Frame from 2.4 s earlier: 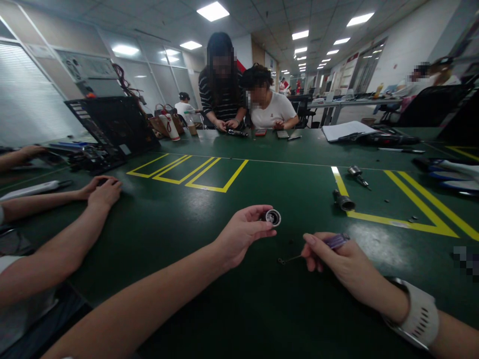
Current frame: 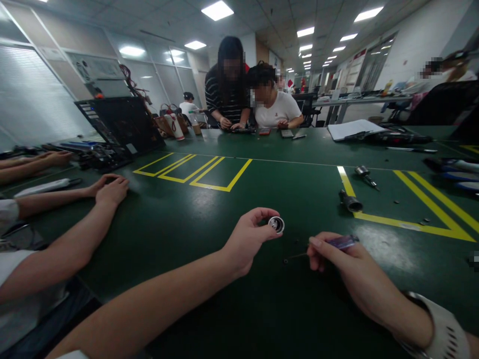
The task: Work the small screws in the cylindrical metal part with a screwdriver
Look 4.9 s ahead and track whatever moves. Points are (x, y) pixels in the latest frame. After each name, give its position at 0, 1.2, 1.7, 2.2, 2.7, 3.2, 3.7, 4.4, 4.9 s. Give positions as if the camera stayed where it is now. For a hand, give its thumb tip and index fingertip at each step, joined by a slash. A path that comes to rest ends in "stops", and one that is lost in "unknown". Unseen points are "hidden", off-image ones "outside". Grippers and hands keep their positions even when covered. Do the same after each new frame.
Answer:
cylindrical metal part: (275, 224) (278, 228) (279, 227) (285, 236) (286, 242) (281, 238) (289, 235) (291, 236) (295, 231)
purple-handled screwdriver: (326, 248) (336, 242) (340, 273) (347, 293) (333, 300) (350, 280) (336, 241) (334, 242) (356, 252)
left hand: (282, 233)/(280, 216) (285, 237)/(284, 219) (283, 234)/(283, 219) (289, 241)/(294, 225) (291, 245)/(296, 230) (285, 240)/(291, 227) (292, 236)/(294, 222) (294, 237)/(296, 222) (297, 242)/(299, 219)
right hand: (307, 238)/(308, 257) (315, 234)/(318, 256) (320, 265)/(317, 278) (324, 280)/(314, 286) (313, 282)/(310, 296) (323, 265)/(318, 280) (316, 230)/(316, 248) (315, 232)/(314, 248) (333, 241)/(326, 251)

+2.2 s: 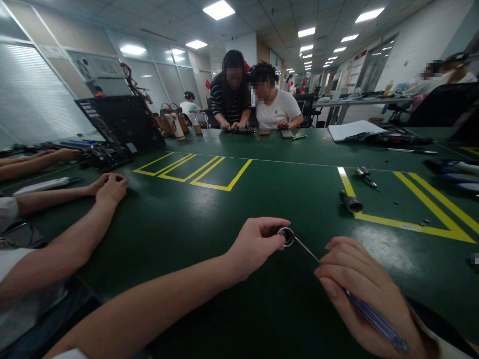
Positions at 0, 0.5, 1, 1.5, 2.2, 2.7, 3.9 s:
cylindrical metal part: (285, 236) (287, 242) (281, 238) (289, 235) (291, 236) (295, 231) (292, 240)
purple-handled screwdriver: (347, 293) (334, 300) (351, 280) (337, 241) (335, 242) (357, 252) (343, 271)
right hand: (325, 280)/(314, 286) (313, 282)/(310, 296) (323, 265)/(319, 280) (316, 230)/(316, 248) (316, 232)/(314, 249) (334, 241)/(327, 251) (319, 263)/(320, 278)

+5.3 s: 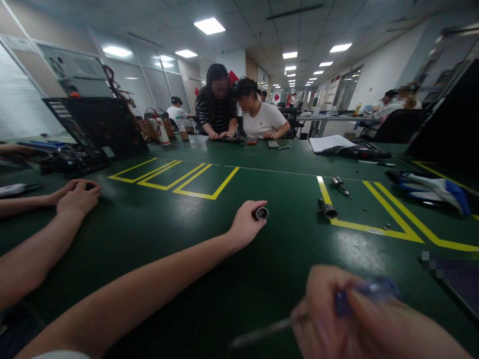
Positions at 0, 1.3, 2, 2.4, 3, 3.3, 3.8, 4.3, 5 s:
cylindrical metal part: (260, 213) (269, 207) (269, 208) (269, 208) (269, 209) (266, 207) (267, 207) (268, 207) (269, 210)
purple-handled screwdriver: (337, 304) (294, 211) (293, 211) (294, 211) (298, 213) (297, 216) (298, 217) (305, 213) (291, 216)
left hand: (264, 223)/(267, 204) (278, 212)/(274, 210) (277, 211)/(274, 210) (276, 211)/(273, 210) (272, 212)/(273, 210) (269, 211)/(270, 208) (273, 213)/(271, 208) stops
right hand: (357, 303)/outside (292, 207)/(290, 211) (292, 207)/(291, 212) (291, 207)/(292, 212) (294, 208)/(297, 213) (293, 212)/(296, 217) (291, 213)/(293, 217) (299, 209)/(300, 214) (282, 215)/(283, 220)

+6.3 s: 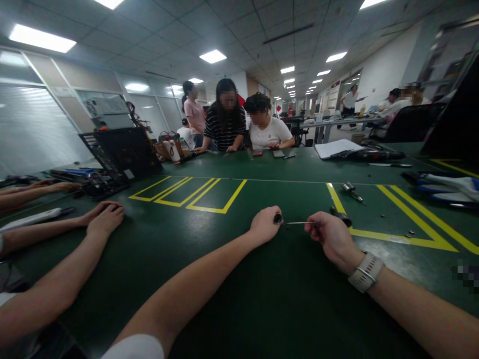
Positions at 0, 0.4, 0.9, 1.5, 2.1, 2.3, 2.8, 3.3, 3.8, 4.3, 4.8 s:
purple-handled screwdriver: (311, 224) (313, 224) (301, 230) (302, 224) (302, 224) (305, 224) (309, 225) (311, 225) (315, 226) stops
left hand: (282, 222)/(282, 219) (284, 224)/(282, 220) (284, 223)/(283, 222) (286, 224)/(283, 222) (286, 224)/(283, 222) (285, 224)/(284, 223) (285, 225)/(284, 222) (285, 225)/(284, 223) (278, 222)/(280, 222) (289, 228)/(285, 224) (291, 228)/(286, 223)
right hand: (309, 218)/(311, 222) (310, 220)/(312, 225) (291, 230)/(291, 234) (300, 219)/(301, 225) (298, 221)/(300, 226) (302, 219)/(303, 226) (306, 220)/(309, 225) (309, 219)/(312, 226) (311, 222)/(313, 227) stops

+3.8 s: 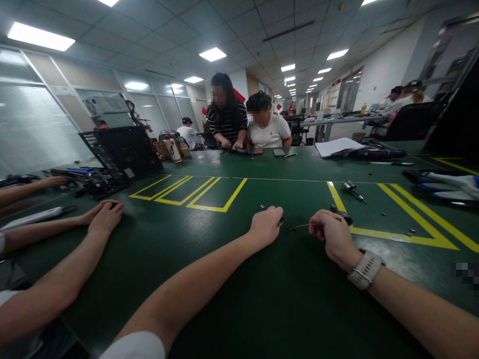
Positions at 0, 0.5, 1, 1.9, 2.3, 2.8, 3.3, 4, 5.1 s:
cylindrical metal part: (281, 220) (283, 222) (283, 222) (272, 212) (276, 215) (280, 212) (278, 214) (278, 215) (281, 225)
purple-handled screwdriver: (315, 224) (314, 225) (316, 224) (321, 222) (318, 223) (308, 227) (301, 230) (301, 232) (315, 226)
left hand: (279, 221)/(281, 220) (290, 226)/(286, 222) (291, 226)/(286, 222) (282, 220)/(276, 211) (274, 217)/(279, 205) (278, 217)/(282, 205) (280, 216)/(281, 209) (280, 213)/(280, 208) (282, 229)/(287, 217)
right hand: (312, 220)/(314, 225) (310, 221)/(313, 226) (313, 221)/(315, 226) (316, 218)/(316, 224) (313, 217)/(313, 225) (300, 223)/(299, 230) (293, 230)/(293, 236) (295, 232)/(293, 236) (308, 222)/(309, 232)

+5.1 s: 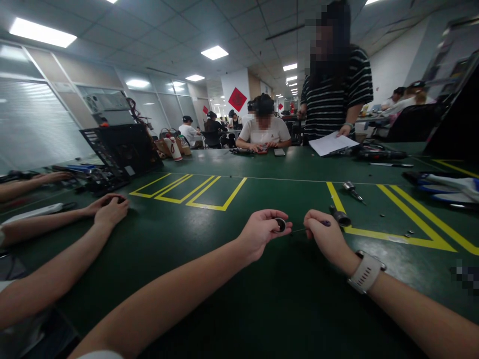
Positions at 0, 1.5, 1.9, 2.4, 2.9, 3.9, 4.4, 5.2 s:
cylindrical metal part: (279, 224) (274, 228) (278, 237) (283, 247) (275, 232) stops
purple-handled screwdriver: (313, 226) (306, 223) (311, 232) (316, 226) (316, 240) (313, 241) (310, 226) (314, 253)
left hand: (280, 228)/(286, 216) (275, 231)/(275, 219) (279, 239)/(279, 225) (284, 249)/(285, 234) (277, 235)/(274, 222) stops
right hand: (306, 222)/(307, 232) (317, 213)/(319, 220) (304, 226)/(308, 233) (310, 222)/(313, 229) (307, 239)/(313, 245) (303, 243)/(309, 249) (295, 233)/(300, 237) (295, 254)/(297, 265)

